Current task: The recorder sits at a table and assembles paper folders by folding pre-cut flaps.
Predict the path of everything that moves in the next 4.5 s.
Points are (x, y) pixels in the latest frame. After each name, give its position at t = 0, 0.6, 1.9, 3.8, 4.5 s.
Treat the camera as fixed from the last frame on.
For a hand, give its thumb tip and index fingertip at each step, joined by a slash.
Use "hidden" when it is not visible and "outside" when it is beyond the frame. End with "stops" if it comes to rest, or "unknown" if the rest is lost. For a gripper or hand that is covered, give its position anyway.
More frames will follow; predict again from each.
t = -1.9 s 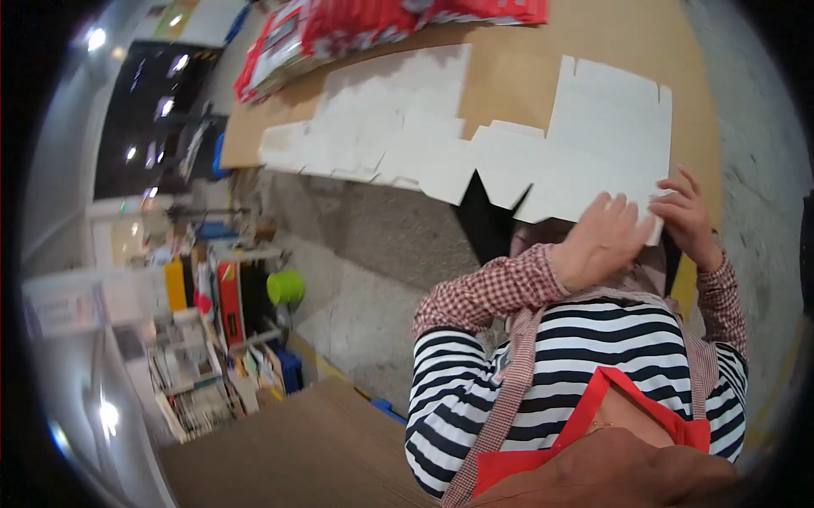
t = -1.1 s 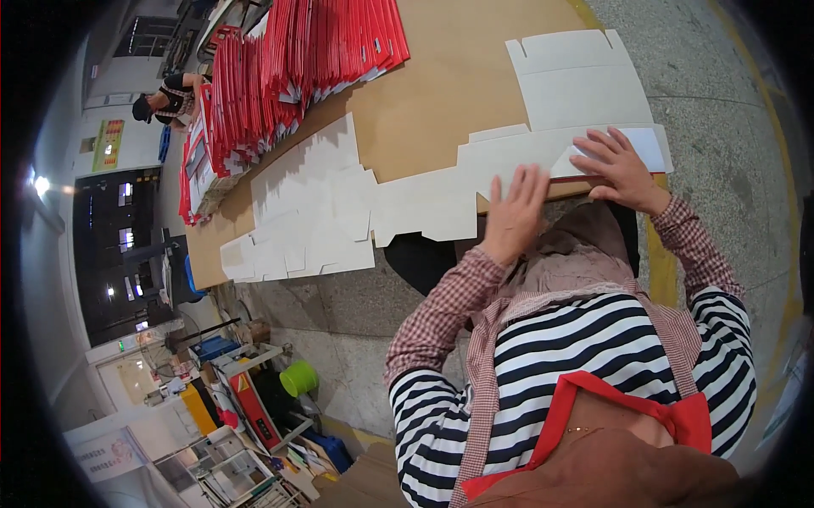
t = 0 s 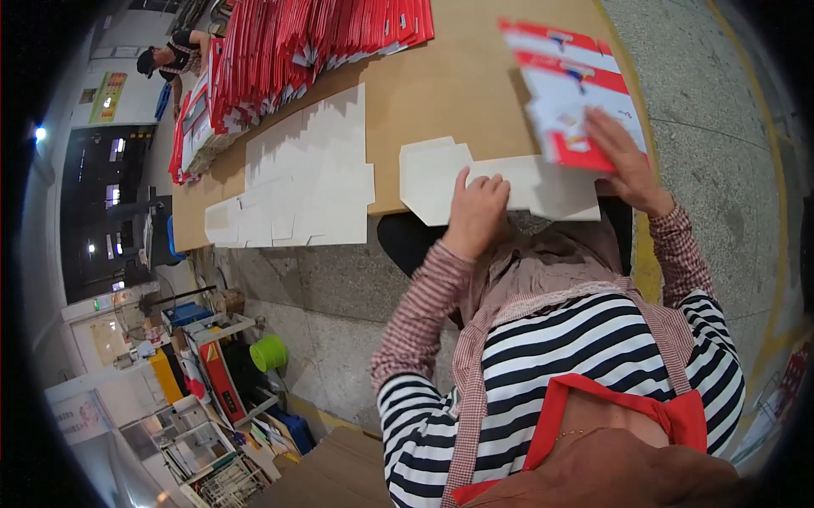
red and white die-cut paper folder: (570, 117) (565, 116) (565, 120) (440, 1) hidden
red and white die-cut paper folder: (312, 178) (312, 178) (312, 178) (312, 178) (532, 150)
left hand: (499, 204)/(503, 185) (473, 188)/(466, 168) (532, 205)/(498, 138) (379, 215)/(357, 209) (563, 238)/(572, 182)
right hand: (608, 167)/(586, 124) (556, 175)/(552, 155) (558, 187)/(542, 144) (443, 16)/(440, 15) (645, 182)/(635, 167)

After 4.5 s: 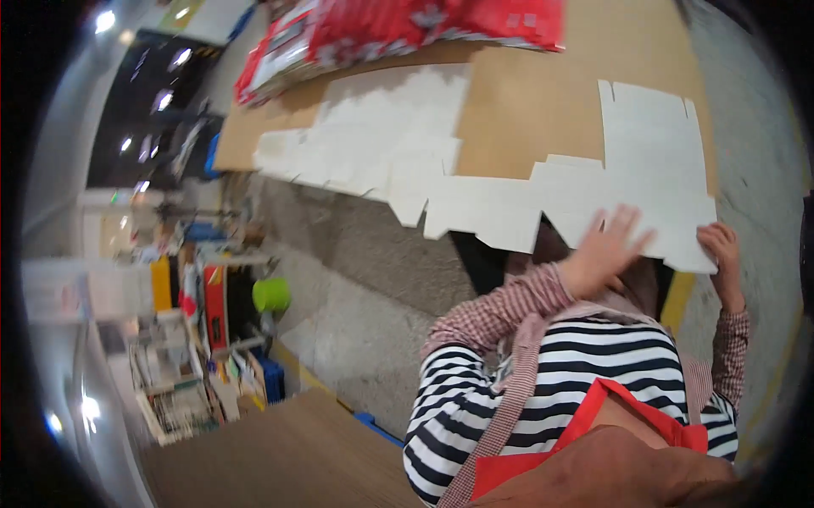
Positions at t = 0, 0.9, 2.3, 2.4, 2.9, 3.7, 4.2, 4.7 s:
red and white die-cut paper folder: (623, 190) (666, 196) (639, 164) (642, 168) (637, 163) (636, 176) (649, 172) (657, 163)
left hand: (617, 279)/(644, 232) (594, 212)/(598, 196) (546, 189)/(537, 177) (538, 199)/(529, 187) (537, 223)/(541, 197) (494, 208)/(486, 211) (563, 221)/(559, 200) (594, 224)/(580, 161)
right hand: (699, 255)/(696, 238) (655, 260)/(655, 222) (642, 222)/(642, 197) (634, 219)/(632, 202) (580, 230)/(569, 171) (587, 241)/(577, 217) (591, 247)/(577, 219) (622, 222)/(619, 181)

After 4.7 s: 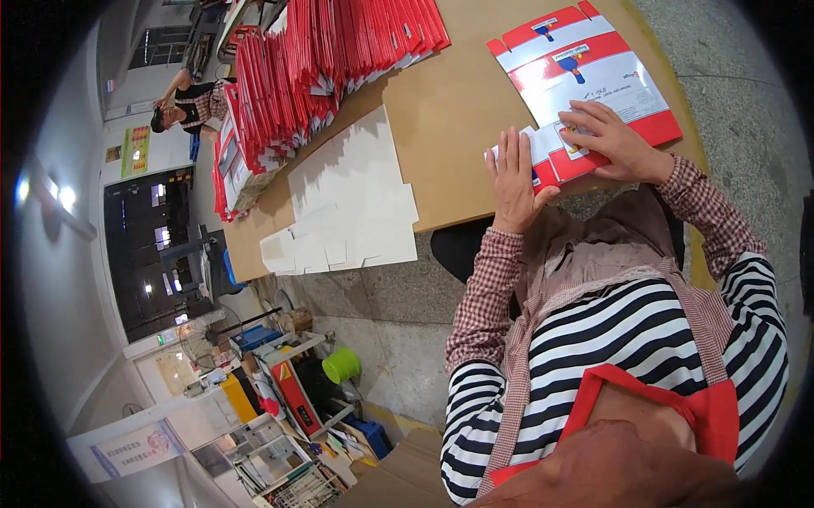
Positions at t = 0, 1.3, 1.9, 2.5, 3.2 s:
red and white die-cut paper folder: (588, 95) (580, 43) outside outside hidden
red and white die-cut paper folder: (352, 201) (352, 201) (352, 201) (350, 212) (593, 132)
left hand: (564, 190)/(521, 134) (564, 141)/(544, 112) (522, 159)/(480, 142) (418, 235)/(410, 230) (594, 193)/(594, 174)
right hand: (594, 167)/(567, 132) (609, 116)/(604, 92) outside (543, 67)/(533, 62) (701, 160)/(697, 142)

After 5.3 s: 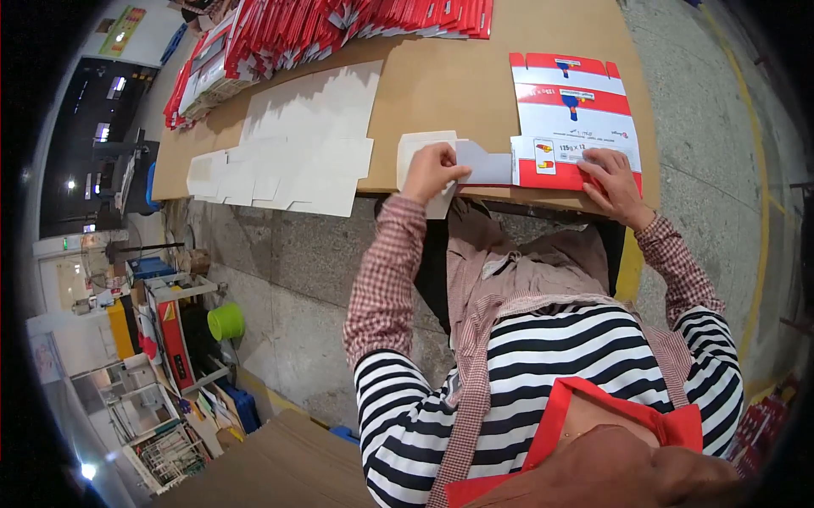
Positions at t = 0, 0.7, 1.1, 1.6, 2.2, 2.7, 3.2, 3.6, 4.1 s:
red and white die-cut paper folder: (568, 130) (575, 138) (581, 136) (584, 129) (601, 109) (547, 14) outside outside hidden
red and white die-cut paper folder: (305, 146) (305, 146) (305, 146) (305, 146) (305, 146) (305, 146) (305, 146) (320, 150) (571, 150)
left hand: (473, 174)/(459, 165) (435, 199)/(409, 194) (534, 208)/(514, 145) (534, 200)/(512, 142) (558, 179)/(557, 138) (514, 176)/(497, 142) (385, 187)/(364, 177) (390, 191)/(388, 186) (542, 226)/(564, 184)
right hand: (579, 185)/(576, 151) (535, 220)/(518, 184) (557, 208)/(535, 174) (550, 204)/(545, 161) (608, 171)/(607, 160) (592, 42)/(588, 26) (532, 46)/(527, 42) (547, 111)/(535, 87) (647, 217)/(640, 196)

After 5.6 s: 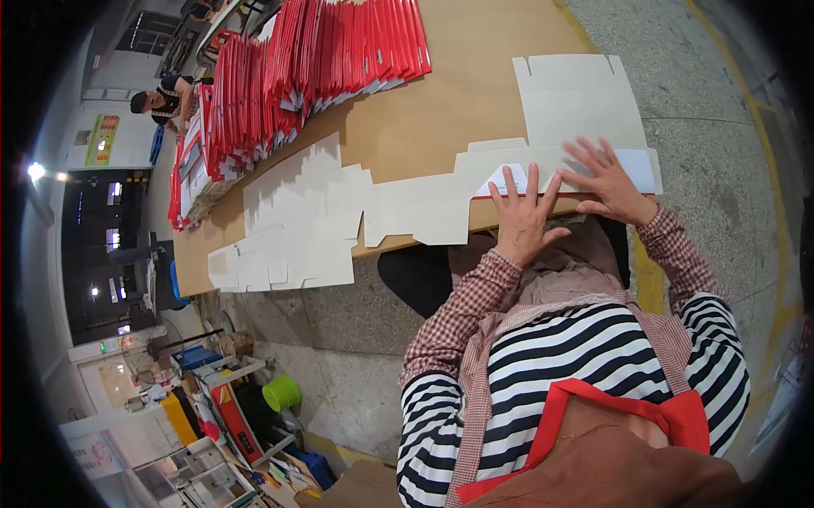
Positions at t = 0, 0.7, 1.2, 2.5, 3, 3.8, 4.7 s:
red and white die-cut paper folder: (566, 146) (530, 145) (528, 136) (543, 139) (541, 139) (517, 115) (425, 31)
left hand: (565, 233)/(555, 175) (498, 245)/(500, 217) (442, 211)/(430, 196) (519, 226)/(488, 168) (516, 213)/(484, 169) (494, 204)/(464, 177) (356, 261)/(349, 257)
right hand: (584, 203)/(575, 164) (556, 203)/(524, 164) (544, 203)/(536, 167) (530, 224)/(508, 194) (535, 213)/(518, 174) (596, 156)/(582, 124) (495, 69)/(486, 61)

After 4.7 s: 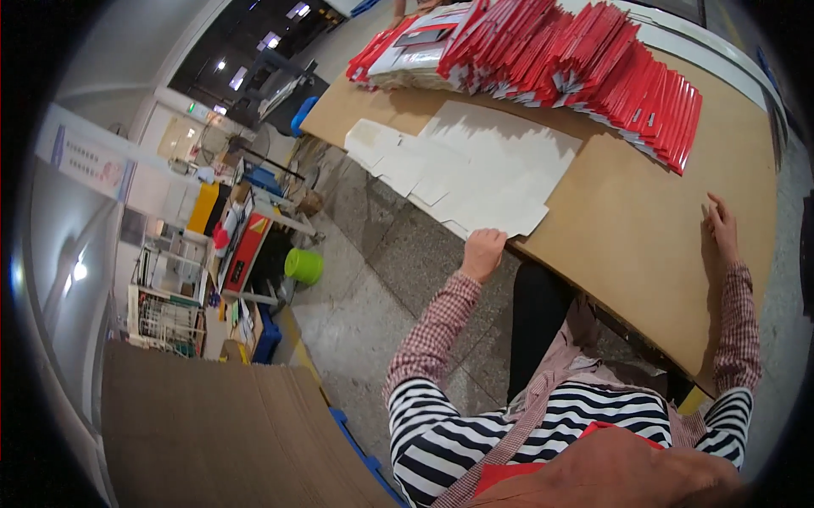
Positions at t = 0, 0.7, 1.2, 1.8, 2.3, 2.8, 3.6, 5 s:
red and white die-cut paper folder: (477, 171) (693, 291) (697, 300) (724, 320) (722, 306) (718, 280) (707, 294) (715, 283)
left hand: (503, 242)/(500, 234) (661, 326)/(670, 313) (633, 318)/(645, 300) (655, 388)/(696, 337) (619, 298)/(626, 287) (641, 285)/(638, 280) (571, 316)/(584, 293) (657, 310)/(667, 277)
right hand: (708, 209)/(707, 195) (727, 368)/(733, 358) (681, 354)/(688, 327) (739, 372)/(753, 363) (710, 338)/(728, 305) (695, 333)/(708, 299) (634, 342)/(636, 311) (737, 348)/(740, 333)

